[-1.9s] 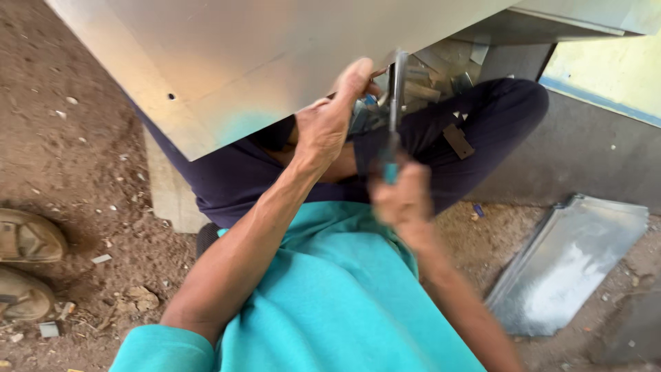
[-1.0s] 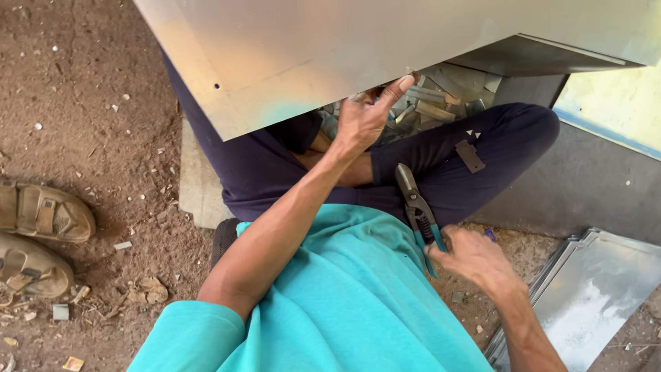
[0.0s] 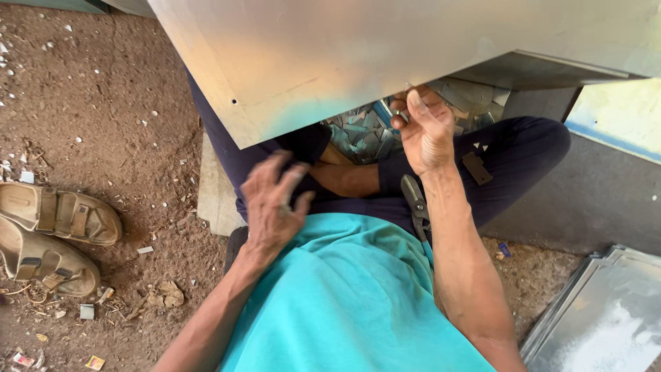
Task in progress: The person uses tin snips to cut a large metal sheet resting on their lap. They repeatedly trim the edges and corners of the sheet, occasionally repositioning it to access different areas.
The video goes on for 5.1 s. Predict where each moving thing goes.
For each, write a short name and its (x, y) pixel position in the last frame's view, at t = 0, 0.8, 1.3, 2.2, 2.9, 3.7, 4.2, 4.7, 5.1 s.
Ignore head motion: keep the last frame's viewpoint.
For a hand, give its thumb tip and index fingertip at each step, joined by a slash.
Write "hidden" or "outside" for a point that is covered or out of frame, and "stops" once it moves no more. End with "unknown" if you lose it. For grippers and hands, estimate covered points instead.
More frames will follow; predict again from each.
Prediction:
teal-handled tin snips: (418, 212) (418, 212) (418, 212) (418, 212) (418, 212) (418, 212) (403, 222) (462, 267) (461, 234)
large plain metal sheet: (341, 57) (333, 51) (321, 77) (326, 29) (313, 26) (329, 51) (326, 47) (388, 38) (364, 56)
small dark notched metal template: (477, 168) (477, 168) (477, 168) (477, 105) (492, 107) (454, 154) (433, 178) stops
left hand: (308, 194)/(302, 164) (185, 75)/(200, 69) (191, 199)/(198, 196) (396, 122)/(398, 136) (394, 113)/(390, 137) (405, 113)/(399, 134) (379, 111)/(383, 113) (494, 123)/(497, 130) (461, 124)/(464, 134)
right hand: (413, 93)/(409, 93) (435, 95)/(434, 79) (394, 161)/(391, 164) (478, 111)/(486, 100) (487, 132)/(485, 119) (429, 183)/(418, 176) (419, 279)/(431, 261) (436, 275)/(442, 260) (439, 278)/(437, 249)

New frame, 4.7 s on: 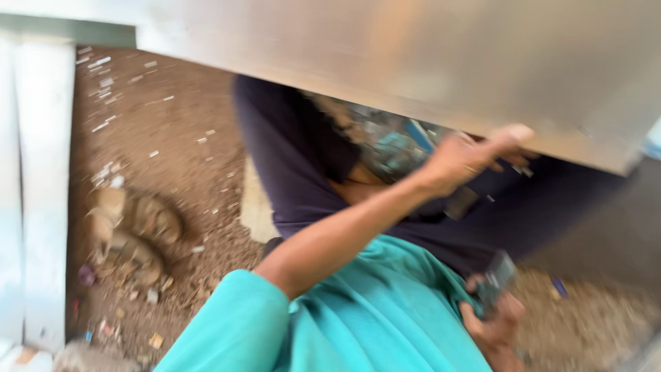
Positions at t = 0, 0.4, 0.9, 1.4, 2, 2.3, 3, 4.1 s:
teal-handled tin snips: (493, 286) (499, 245) (487, 184) (467, 183) (326, 198) (269, 179) (260, 169) (340, 158)
large plain metal sheet: (403, 62) (380, 80) (385, 91) (391, 104) (310, 85) (287, 85) (285, 78) (300, 64)
left hand: (512, 136)/(518, 143) (479, 138)/(483, 148) (472, 137)/(473, 139) (478, 129)/(479, 130) (275, 150)/(276, 143) (267, 154)/(272, 151) (272, 156)/(276, 160) (299, 132)/(302, 136)
right hand: (464, 294)/(470, 279) (467, 297)/(465, 267) (437, 253)/(428, 222) (433, 248)/(426, 235) (391, 244)/(380, 225) (349, 217)/(340, 198) (341, 196)/(339, 196) (417, 200)/(400, 182)

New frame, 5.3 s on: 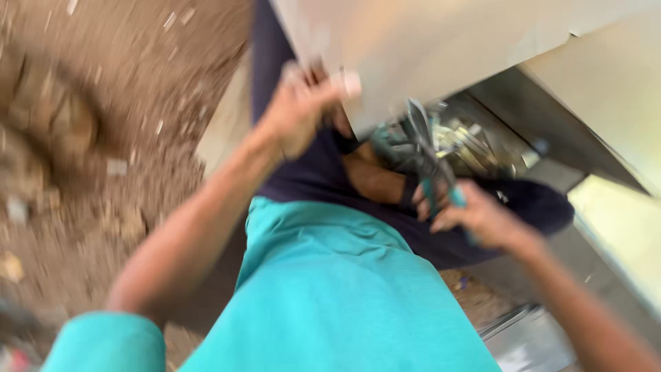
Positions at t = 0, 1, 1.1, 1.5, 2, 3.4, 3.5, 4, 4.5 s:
teal-handled tin snips: (434, 165) (475, 205) (478, 203) (488, 195) (421, 169) (413, 221) (424, 280) stops
large plain metal sheet: (423, 50) (464, 83) (462, 83) (442, 71) (430, 93) (479, 52) (479, 52) outside (558, 67)
left hand: (354, 83)/(347, 90) (494, 166)/(491, 161) (492, 167)/(490, 160) (487, 161)/(481, 157) (393, 134)/(386, 127) (410, 196)/(425, 176) (465, 259)/(512, 235) outside (452, 116)/(436, 133)
right hand: (433, 224)/(413, 201) (414, 231)/(412, 211) (415, 226)/(410, 216) (423, 216)/(416, 207) (428, 220)/(419, 204) (374, 217)/(371, 212) (377, 199)/(372, 189) (514, 235)/(508, 238) (529, 284)/(529, 277)

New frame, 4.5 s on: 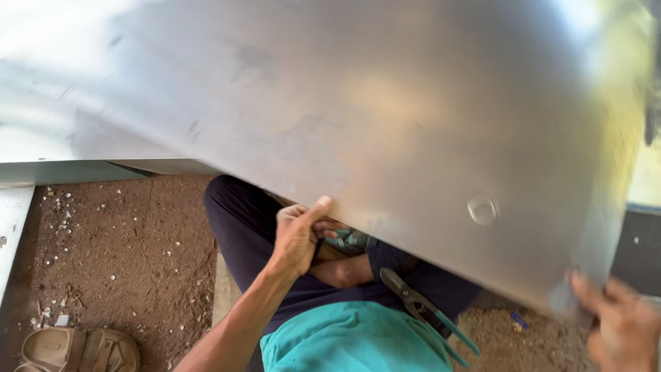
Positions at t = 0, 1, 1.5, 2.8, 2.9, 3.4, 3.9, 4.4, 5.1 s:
large plain metal sheet: (372, 129) (373, 96) (373, 96) (373, 96) (373, 96) hidden hidden hidden hidden
large metal sheet with blue edge: (647, 176) outside outside (407, 113) (380, 118) (334, 125) (329, 133) (359, 153) (359, 153)
small dark notched metal template: hidden (431, 285) (431, 285) (431, 285) (431, 285) (431, 285) (457, 316) (477, 340) outside
left hand: (327, 196)/(328, 210) (356, 238)/(356, 229) (620, 204)/(586, 161) (380, 207)/(379, 204) (343, 216)/(336, 216) (295, 198)/(299, 219) (427, 194)/(490, 187) (248, 270)/(247, 270) (248, 333)/(252, 334)
right hand: (573, 272)/(574, 264) (567, 205)/(553, 207) outside (555, 326)/(543, 325) (560, 314)/(555, 309) (569, 233)/(535, 243) (431, 261)/(431, 257) (469, 338)/(465, 338) (437, 351)/(432, 358)

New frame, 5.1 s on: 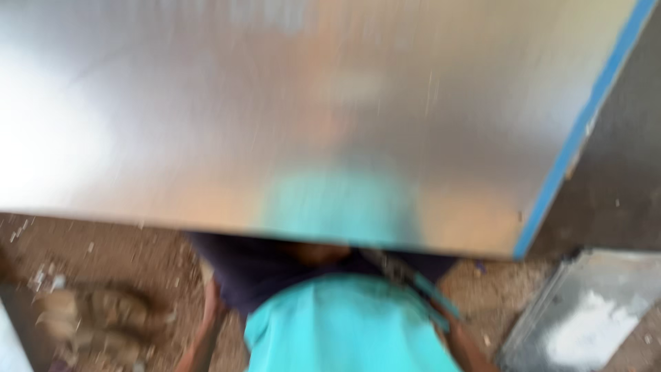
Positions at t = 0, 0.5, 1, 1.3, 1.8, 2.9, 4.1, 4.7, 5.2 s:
teal-handled tin snips: (403, 275) (403, 275) (403, 275) (403, 275) (403, 275) (403, 275) (425, 256) (393, 245) (487, 212)
large metal sheet with blue edge: (299, 119) (299, 119) (299, 119) (299, 119) (299, 119) (299, 119) (354, 154) (357, 166) (348, 129)
small dark notched metal template: (481, 275) (495, 292) (610, 231) (587, 178) hidden hidden (485, 186) stops
left hand: (239, 278)/(242, 278) (384, 243)/(379, 240) (492, 174)/(561, 141) (487, 146)/(545, 133) (521, 147)/(585, 125) (501, 146)/(564, 126) (360, 252)/(360, 238) (350, 237)/(348, 224) (438, 168)/(437, 167)
right hand: (420, 264)/(416, 270) (503, 277)/(496, 282) (614, 233)/(627, 223) (591, 188)/(599, 181) (586, 170)/(591, 173) (574, 176)/(580, 168) (476, 271)/(452, 252) (446, 260)/(439, 258) (469, 261)/(448, 238)

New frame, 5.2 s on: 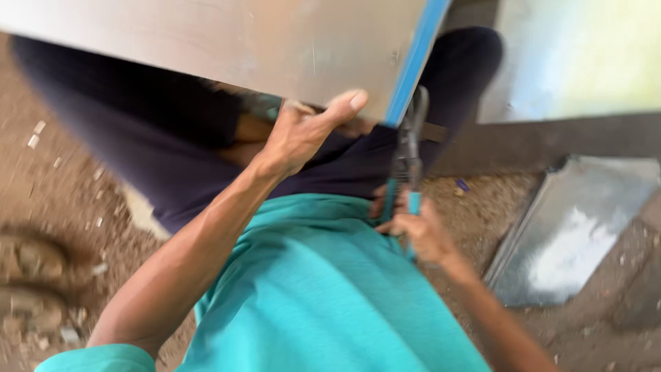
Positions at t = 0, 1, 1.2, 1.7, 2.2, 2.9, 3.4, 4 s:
teal-handled tin snips: (408, 165) (395, 138) (394, 125) (404, 123) (443, 128) (459, 173) (439, 132) (453, 129)
large metal sheet with blue edge: (258, 46) (256, 9) outside outside outside outside outside (365, 5)
left hand: (357, 103)/(362, 102) (379, 83)/(381, 82) (376, 89)/(379, 91) (381, 103)/(382, 105) (416, 121)/(401, 103) (441, 108)/(434, 89) (477, 73)/(468, 72) (489, 74)/(477, 77)
right hand: (395, 220)/(377, 192) (368, 187)/(360, 181) (366, 182)/(361, 176) (377, 169)/(368, 159) (442, 175)/(441, 179) (433, 216)/(426, 207) (412, 180)/(401, 155) (428, 168)/(418, 159)

